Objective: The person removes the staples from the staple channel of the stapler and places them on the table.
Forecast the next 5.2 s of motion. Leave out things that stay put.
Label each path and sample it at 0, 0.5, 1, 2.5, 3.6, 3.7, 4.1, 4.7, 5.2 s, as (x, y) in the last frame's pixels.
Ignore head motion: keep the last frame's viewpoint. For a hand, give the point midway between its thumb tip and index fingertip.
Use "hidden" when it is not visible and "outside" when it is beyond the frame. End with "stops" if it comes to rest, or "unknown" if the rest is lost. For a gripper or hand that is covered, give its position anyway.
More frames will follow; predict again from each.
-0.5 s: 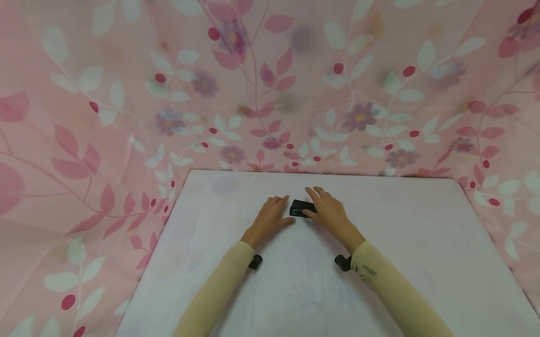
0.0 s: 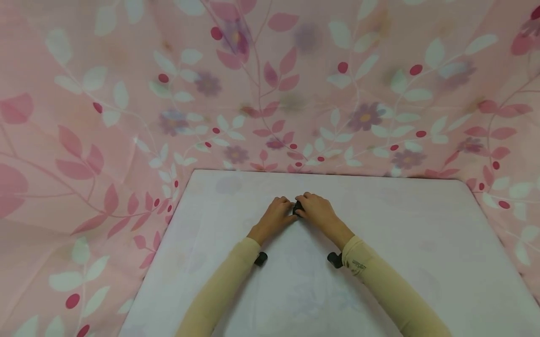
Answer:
black stapler: (300, 208) (300, 207) (302, 207) (326, 212) stops
right hand: (295, 206) (296, 207) (297, 204) (356, 205) (366, 214) (366, 214) (366, 213) (343, 208) (314, 214)

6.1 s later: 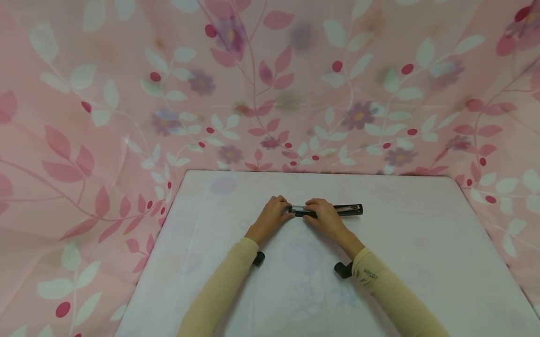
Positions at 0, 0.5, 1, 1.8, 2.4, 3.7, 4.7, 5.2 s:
silver strip of staples: (299, 208) (299, 208) (298, 208) (298, 207) (298, 207) (310, 210) (333, 237) (334, 238)
right hand: (302, 214) (301, 212) (299, 208) (296, 208) (295, 208) (308, 212) (332, 240) (332, 241)

